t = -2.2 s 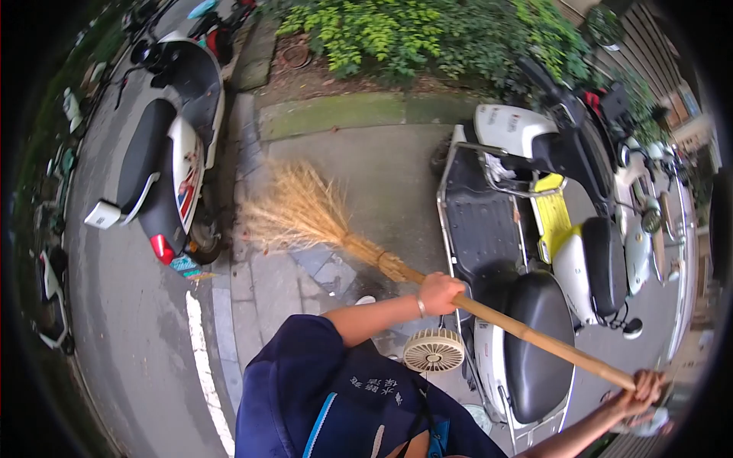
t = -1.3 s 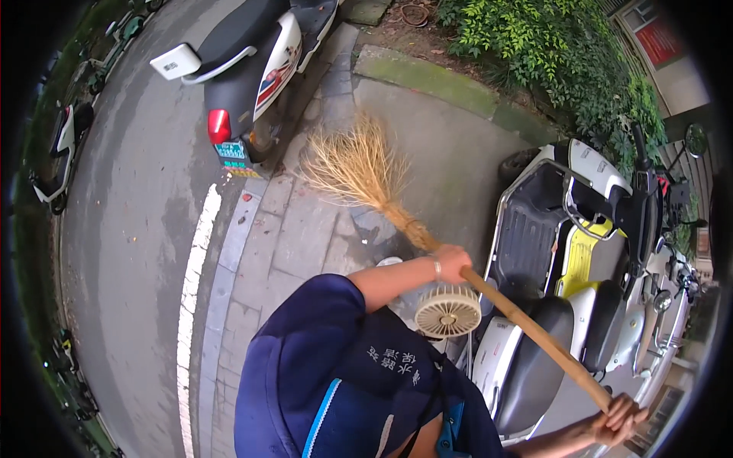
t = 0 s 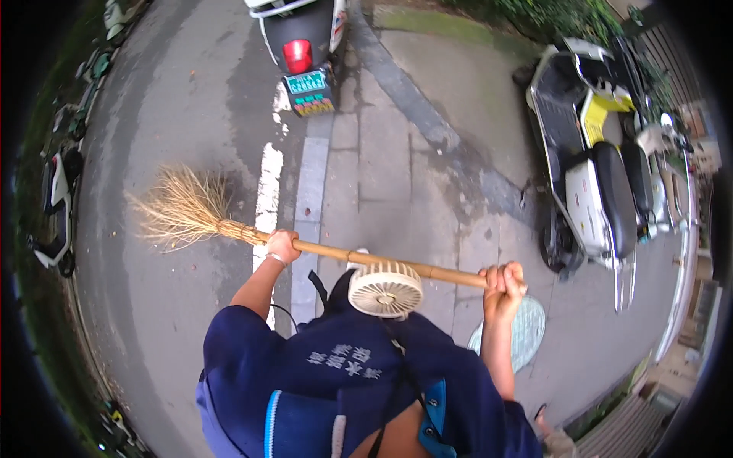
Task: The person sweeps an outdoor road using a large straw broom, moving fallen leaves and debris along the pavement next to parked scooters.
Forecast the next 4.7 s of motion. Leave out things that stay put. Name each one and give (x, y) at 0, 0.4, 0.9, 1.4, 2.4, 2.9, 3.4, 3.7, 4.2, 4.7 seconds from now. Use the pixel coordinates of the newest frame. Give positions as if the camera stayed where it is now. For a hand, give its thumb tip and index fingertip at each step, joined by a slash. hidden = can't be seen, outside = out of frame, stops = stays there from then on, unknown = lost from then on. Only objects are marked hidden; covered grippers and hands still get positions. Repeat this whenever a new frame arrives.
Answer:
straw broom with bamboo handle: (257, 237) (385, 314) (367, 370) (202, 332) (198, 378) (100, 336) (99, 297) (96, 257) (103, 185) (116, 120)
left hand: (300, 246)/(298, 243) (424, 343)/(425, 339) (407, 392)/(406, 387) (252, 353)/(252, 350) (219, 422)/(220, 418) (132, 334)/(133, 331) (127, 321)/(127, 318) (134, 273)/(134, 269) (123, 219)/(124, 215) (145, 145)/(146, 143)
right hand: (510, 272)/(510, 268) outside outside outside unknown

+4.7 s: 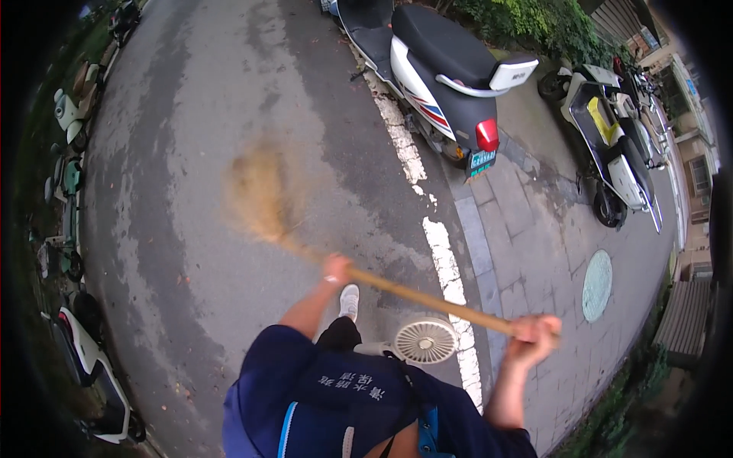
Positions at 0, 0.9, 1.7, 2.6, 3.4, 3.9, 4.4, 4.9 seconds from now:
straw broom with bamboo handle: (314, 255) (350, 99) (279, 30) outside outside outside outside outside
left hand: (351, 273)/(350, 268) (381, 146)/(380, 144) (316, 60)/(317, 62) (341, 4)/(342, 4) (246, 10)/(245, 9) outside outside outside
right hand: (541, 322)/(541, 325) (567, 136)/(569, 140) (467, 4)/(470, 7) outside outside outside outside outside

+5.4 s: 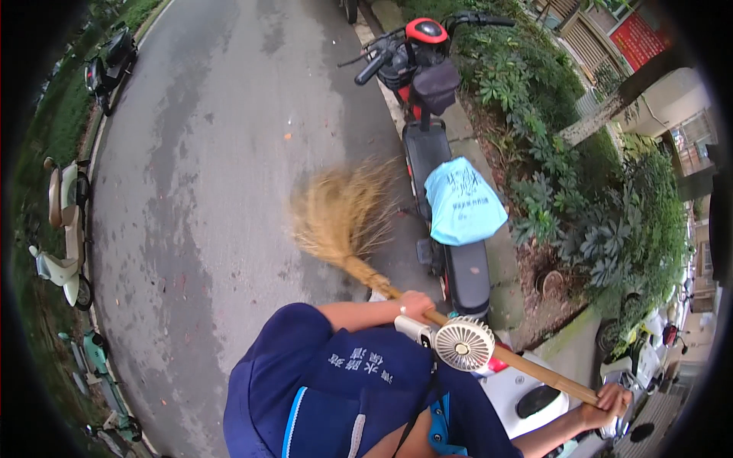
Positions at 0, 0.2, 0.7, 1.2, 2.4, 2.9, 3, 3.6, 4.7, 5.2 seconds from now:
straw broom with bamboo handle: (379, 284) (381, 244) (300, 158) (271, 65) (274, 5) outside outside (203, 17) (150, 33) (128, 49)
left hand: (432, 321)/(427, 314) (433, 289)/(428, 282) (346, 196)/(346, 194) (316, 102)/(317, 99) (302, 30)/(301, 29) (289, 3)/(289, 0) outside (225, 34)/(224, 35) (172, 28)/(172, 28) (148, 47)/(148, 47)
right hand: (622, 396)/(615, 405) (621, 377)/(615, 389) (530, 179)/(532, 189) (505, 32)/(507, 34) outside outside outside outside outside outside

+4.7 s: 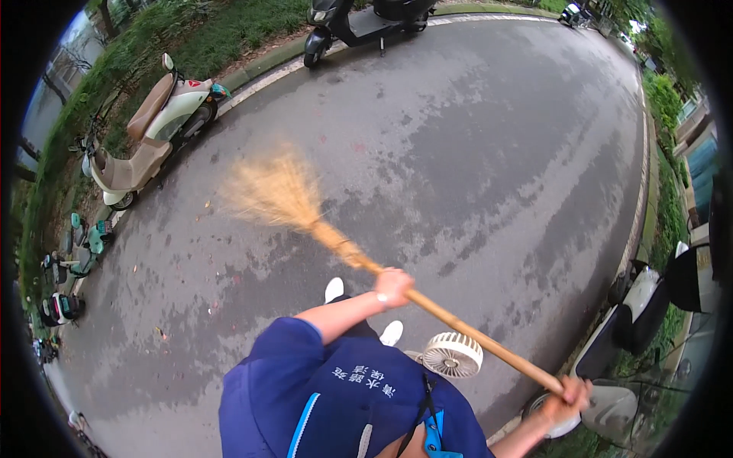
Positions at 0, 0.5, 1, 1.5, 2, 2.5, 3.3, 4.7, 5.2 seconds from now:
straw broom with bamboo handle: (355, 256) (320, 148) (287, 104) (363, 44) (282, 48) (170, 129) (151, 193) (104, 345) (119, 379)
left hand: (405, 295)/(406, 290) (365, 192)/(366, 188) (331, 140)/(331, 136) (393, 73)/(394, 70) (317, 63)/(317, 61) (207, 142)/(207, 141) (184, 216)/(185, 211) (142, 360)/(141, 357) (148, 414)/(149, 413)
right hand: (580, 392)/(583, 391) (476, 167)/(479, 163) (471, 96)/(478, 98) (440, 11)/(440, 10) outside (220, 55)/(221, 53) (81, 213)/(81, 220) (116, 419)/(116, 418) unknown

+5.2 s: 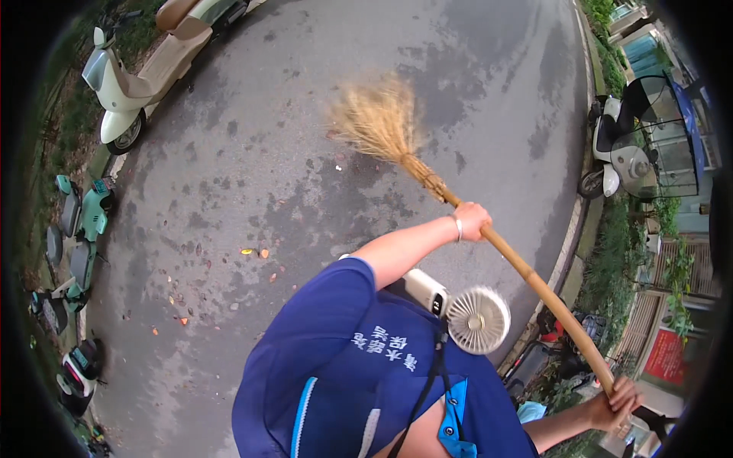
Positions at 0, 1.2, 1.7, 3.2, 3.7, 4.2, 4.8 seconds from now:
straw broom with bamboo handle: (438, 188) (407, 361) (381, 226) (280, 449) outside outside outside
left hand: (479, 236)/(482, 229) (437, 362)/(436, 359) (433, 254)/(434, 248) (323, 445)/(320, 443) (233, 447)/(232, 445) outside outside
right hand: (634, 396)/(628, 402) (572, 436)/(573, 437) (555, 415)/(556, 416) outside outside outside outside

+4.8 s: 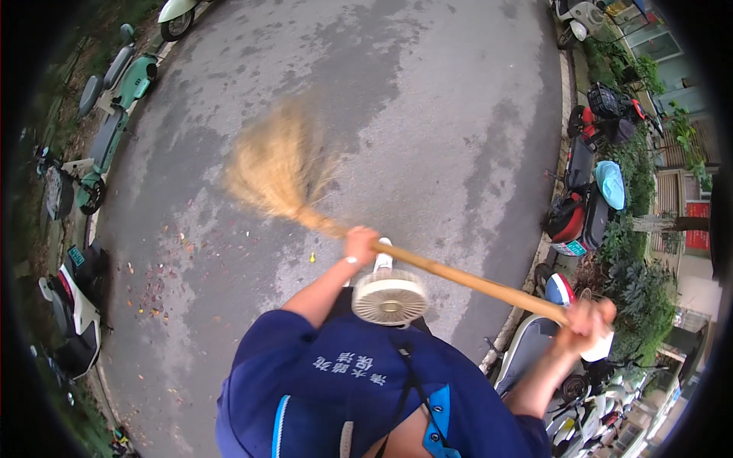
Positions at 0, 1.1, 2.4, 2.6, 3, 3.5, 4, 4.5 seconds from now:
straw broom with bamboo handle: (333, 229) (425, 391) outside outside outside (186, 440) (134, 395) (101, 311)
left hand: (374, 248)/(373, 244) (454, 394)/(455, 386) outside outside (230, 452)/(227, 450) (231, 430)/(230, 428) (167, 387)/(166, 385) (145, 309)/(145, 307)
right hand: (593, 312)/(594, 314) outside outside outside outside outside outside unknown

